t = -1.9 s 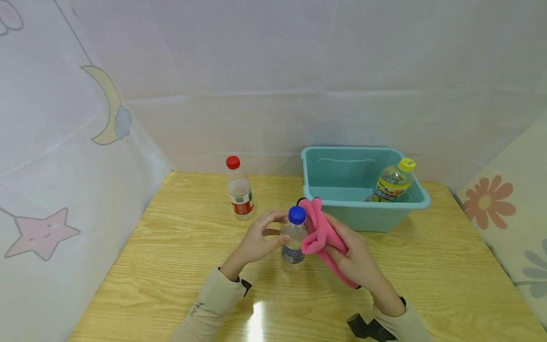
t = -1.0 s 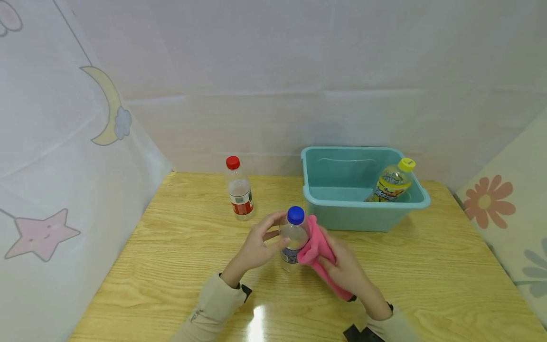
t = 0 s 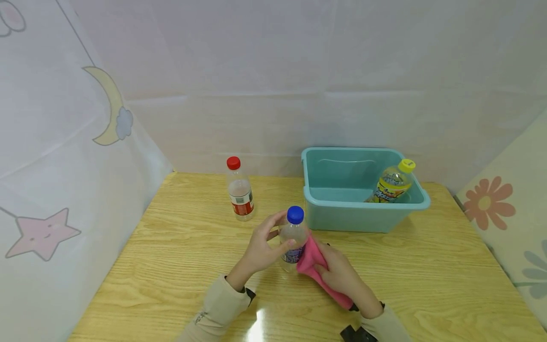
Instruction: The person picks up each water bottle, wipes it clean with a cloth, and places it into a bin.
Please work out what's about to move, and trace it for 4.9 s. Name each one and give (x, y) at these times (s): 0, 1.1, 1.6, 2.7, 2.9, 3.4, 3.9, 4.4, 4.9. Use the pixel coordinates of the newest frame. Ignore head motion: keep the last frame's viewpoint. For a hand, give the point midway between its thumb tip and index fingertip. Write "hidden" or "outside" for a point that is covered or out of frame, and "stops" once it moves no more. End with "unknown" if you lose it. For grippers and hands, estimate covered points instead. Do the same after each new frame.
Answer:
pink cloth with black trim: (320, 268) (332, 252) (330, 244) (323, 250) (322, 252) (320, 261) (319, 265) (319, 269) (319, 272)
right hand: (319, 251) (336, 240) (333, 232) (324, 237) (323, 239) (320, 245) (317, 249) (318, 255) (318, 257)

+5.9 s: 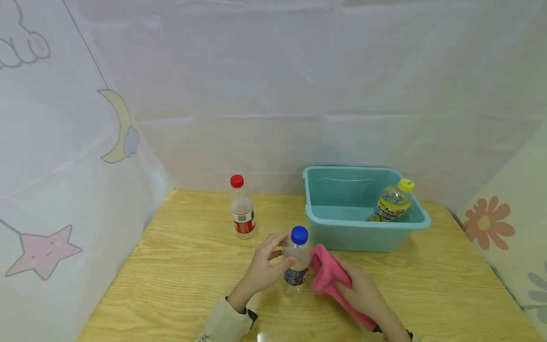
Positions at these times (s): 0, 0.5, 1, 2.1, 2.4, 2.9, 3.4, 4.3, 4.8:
pink cloth with black trim: (337, 283) (338, 268) (334, 263) (328, 271) (326, 274) (323, 282) (323, 286) (320, 292) (328, 288)
right hand: (337, 269) (340, 255) (332, 249) (324, 254) (323, 257) (319, 265) (318, 269) (317, 275) (325, 273)

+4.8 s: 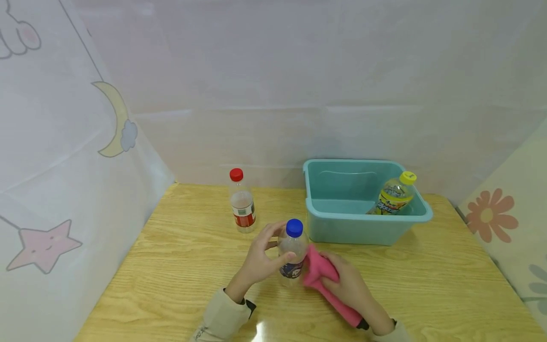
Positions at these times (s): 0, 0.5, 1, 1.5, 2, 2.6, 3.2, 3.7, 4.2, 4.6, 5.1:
pink cloth with black trim: (328, 281) (334, 270) (330, 259) (328, 256) (323, 257) (320, 264) (319, 272) (318, 281) (319, 289) (319, 289) (331, 280)
right hand: (326, 267) (336, 257) (333, 248) (328, 244) (321, 247) (321, 250) (319, 255) (316, 260) (315, 271) (317, 273) (328, 261)

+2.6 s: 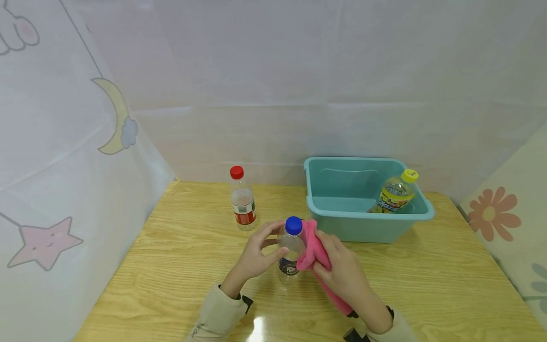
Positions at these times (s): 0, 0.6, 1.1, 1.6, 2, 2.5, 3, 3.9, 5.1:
pink cloth with black trim: (320, 262) (319, 270) (318, 279) (319, 287) (319, 287) (332, 278) (334, 265) (325, 250) (313, 275)
right hand: (321, 248) (320, 253) (317, 259) (315, 270) (317, 271) (328, 260) (335, 249) (324, 240) (312, 259)

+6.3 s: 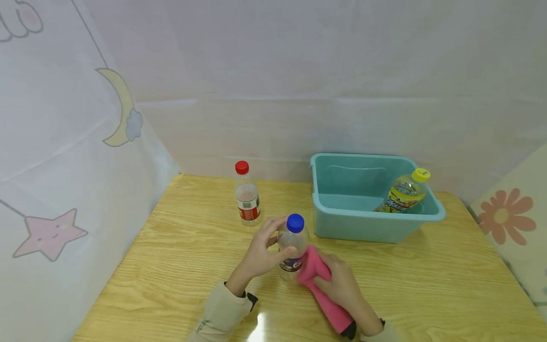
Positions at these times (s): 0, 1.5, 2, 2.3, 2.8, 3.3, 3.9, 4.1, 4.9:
pink cloth with black trim: (322, 286) (331, 248) (326, 254) (324, 259) (322, 268) (323, 282) (331, 277) (344, 274) (380, 292)
right hand: (321, 264) (334, 237) (324, 240) (323, 242) (320, 250) (317, 260) (328, 260) (344, 259) (380, 275)

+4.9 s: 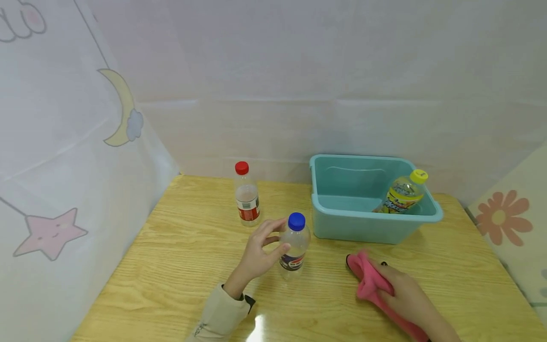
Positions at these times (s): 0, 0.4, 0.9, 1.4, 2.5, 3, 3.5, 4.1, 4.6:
clear Pepsi bottle with blue cap: (294, 246) (295, 246) (295, 245) (294, 245) hidden (294, 244) (301, 224) (331, 185) (358, 157)
pink cloth with black trim: (379, 292) (373, 298) (371, 302) (376, 303) stops
right hand: (379, 276) (368, 284) (359, 290) (366, 281) (437, 227) (439, 213) stops

